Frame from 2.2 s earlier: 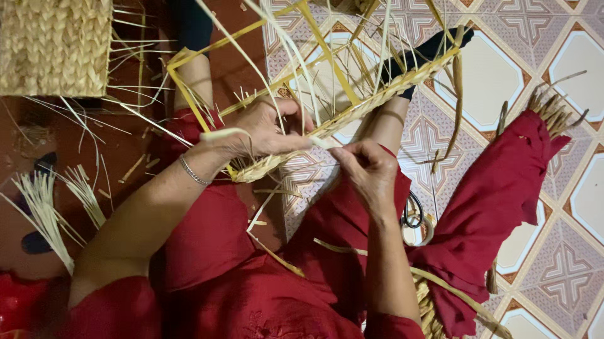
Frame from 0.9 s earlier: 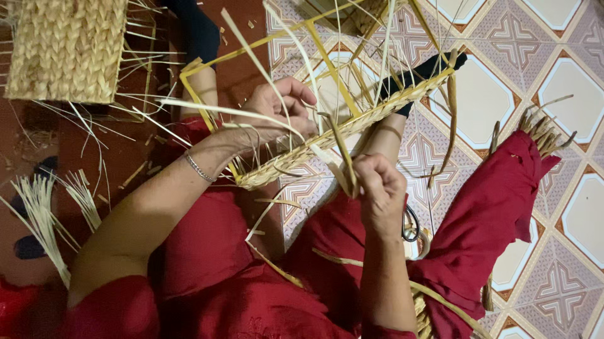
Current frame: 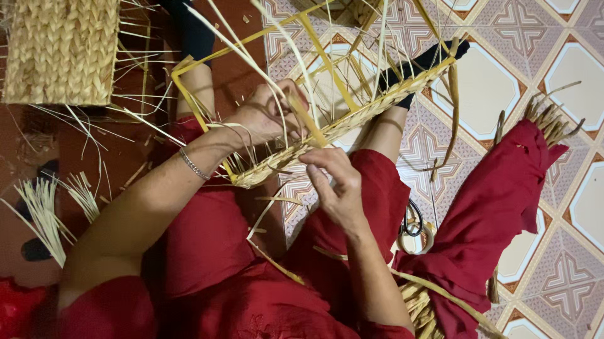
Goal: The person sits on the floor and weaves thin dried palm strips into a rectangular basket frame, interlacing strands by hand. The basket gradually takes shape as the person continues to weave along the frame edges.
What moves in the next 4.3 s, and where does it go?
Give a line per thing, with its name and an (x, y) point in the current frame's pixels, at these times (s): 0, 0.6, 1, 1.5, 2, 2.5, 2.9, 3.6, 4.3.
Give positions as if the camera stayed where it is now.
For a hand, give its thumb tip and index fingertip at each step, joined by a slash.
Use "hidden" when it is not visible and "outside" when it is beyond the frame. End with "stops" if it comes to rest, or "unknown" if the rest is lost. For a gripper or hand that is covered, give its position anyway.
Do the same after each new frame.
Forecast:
flat dried palm weaving strip: (304, 115) (297, 100) (311, 84) (296, 96) (319, 133) (356, 173) (355, 166) (331, 150) (410, 168)
left hand: (307, 127)/(306, 107) (310, 127)/(301, 104) (307, 135)/(306, 124) (309, 134)/(307, 122) (305, 107)/(306, 102) (310, 138)/(317, 131) (300, 141)/(315, 129) (302, 151)/(301, 142) (303, 124)/(316, 110)
right hand: (311, 167)/(306, 160) (316, 142)/(324, 139) (315, 143)/(322, 141) (312, 144)/(322, 138) (327, 150)/(327, 151) (372, 184)/(381, 185) (369, 179)/(377, 159) (335, 155)/(340, 160) (434, 176)/(416, 167)

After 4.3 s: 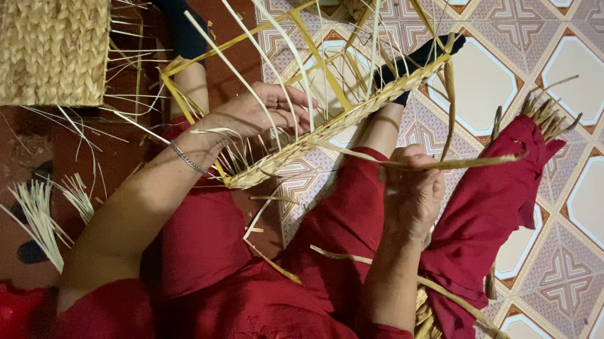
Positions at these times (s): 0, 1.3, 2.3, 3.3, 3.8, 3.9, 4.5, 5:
flat dried palm weaving strip: (406, 166) (297, 107) (308, 106) (338, 149) (347, 146) (336, 146) (341, 135) (362, 179)
left hand: (298, 122)/(312, 108) (307, 105)/(304, 98) (322, 130)/(320, 117) (300, 134)/(317, 126) (314, 132)/(315, 127) (316, 127)/(317, 125) (314, 118)/(315, 126) (310, 95)/(323, 106)
right hand: (430, 173)/(412, 165) (326, 135)/(335, 132) (318, 132)/(328, 135) (359, 158)/(361, 162) (362, 158)/(368, 144) (339, 154)/(343, 142) (331, 141)/(340, 149) (371, 176)/(364, 165)

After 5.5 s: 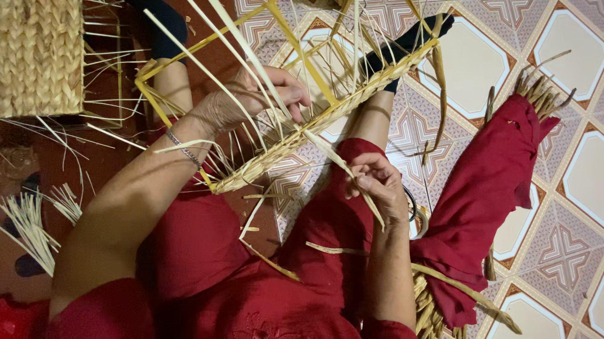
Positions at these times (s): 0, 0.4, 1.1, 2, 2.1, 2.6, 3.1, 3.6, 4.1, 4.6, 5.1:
flat dried palm weaving strip: (351, 173) (355, 176) (343, 146) (297, 99) (295, 97) (305, 90) (308, 98) (330, 142) (333, 144) (327, 129) (364, 159)
left hand: (300, 95)/(307, 101) (294, 94)/(302, 101) (298, 107)/(303, 87) (303, 120)/(301, 98) (302, 119)/(299, 97) (311, 122)/(308, 107) (310, 118)/(312, 108) (297, 119)/(305, 109) (295, 138)/(298, 117) (303, 138)/(298, 128) (285, 115)/(313, 97)
right hand: (361, 178)/(357, 163) (368, 183)/(362, 177) (352, 125)/(350, 142) (315, 132)/(323, 129) (313, 131)/(322, 129) (309, 131)/(320, 129) (309, 134)/(318, 134) (349, 151)/(354, 153) (333, 151)/(337, 131) (320, 135)/(328, 141) (349, 148)/(346, 133)

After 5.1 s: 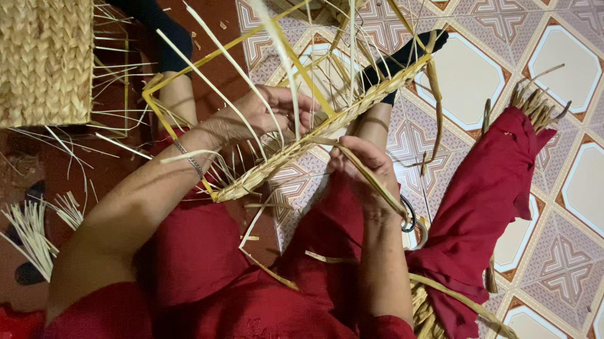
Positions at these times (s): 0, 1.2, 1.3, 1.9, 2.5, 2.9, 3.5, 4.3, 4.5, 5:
flat dried palm weaving strip: (362, 169) (319, 125) (313, 123) (292, 103) (301, 115) (305, 104) (302, 119) (323, 135) (340, 143) (346, 150)
left hand: (285, 126)/(313, 108) (298, 120)/(306, 111) (297, 125)/(311, 116) (301, 112)/(304, 99) (314, 119)/(313, 110) (312, 123)/(316, 100) (320, 122)/(316, 123) (307, 127)/(315, 123) (309, 134)/(316, 127) (315, 126)/(314, 126)
right hand: (348, 158)/(345, 144) (319, 127)/(327, 149) (314, 123)/(320, 143) (323, 131)/(331, 132) (318, 127)/(329, 134) (315, 129)/(327, 129) (317, 131)/(322, 131) (341, 143)/(342, 146) (361, 151)/(365, 155) (356, 158)/(362, 138)

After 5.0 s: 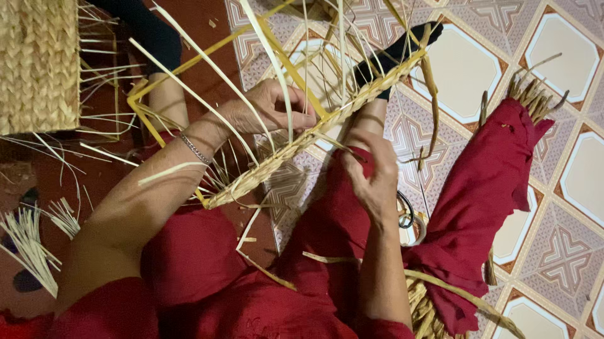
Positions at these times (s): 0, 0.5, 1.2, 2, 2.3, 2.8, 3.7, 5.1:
flat dried palm weaving strip: (342, 148) (326, 141) (346, 142) (318, 110) (308, 109) (305, 111) (310, 120) (345, 131)
left hand: (309, 125)/(309, 124) (307, 123)/(302, 124) (308, 111)/(320, 99) (309, 102)/(313, 97) (304, 115)/(309, 99) (307, 121)/(315, 110) (307, 123)/(315, 112) (306, 132)/(314, 122)
right hand: (352, 156)/(358, 135) (323, 142)/(336, 151) (341, 143)/(335, 128) (349, 105)/(343, 104) (321, 135)/(332, 125) (316, 129)/(329, 127) (322, 138)/(326, 141) (361, 138)/(354, 127)

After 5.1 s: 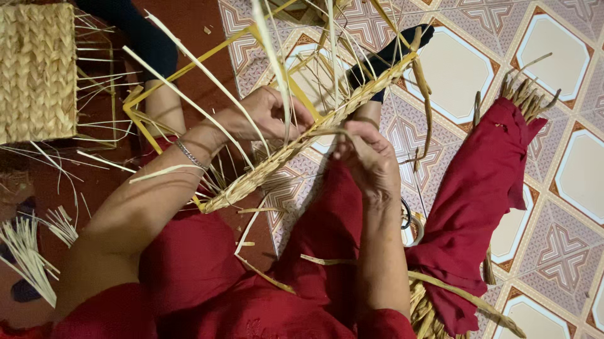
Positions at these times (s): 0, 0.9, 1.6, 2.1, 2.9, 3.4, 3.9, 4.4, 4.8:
flat dried palm weaving strip: (340, 134) (314, 116) (304, 117) (303, 117) (322, 134) (344, 136) (328, 99) (316, 107) (314, 111)
left hand: (302, 135)/(309, 125) (304, 107)/(308, 104) (306, 122)/(304, 112) (304, 120)/(309, 112) (304, 129)/(308, 113) (306, 127)/(307, 121) (312, 116)/(316, 104) (313, 100)/(307, 95) (320, 102)/(303, 87)
right hand: (356, 140)/(349, 130) (334, 114)/(336, 106) (314, 131)/(326, 129) (312, 132)/(320, 127) (333, 139)/(337, 142) (375, 146)/(371, 145) (346, 93)/(344, 93) (345, 114)/(350, 112) (326, 121)/(338, 121)

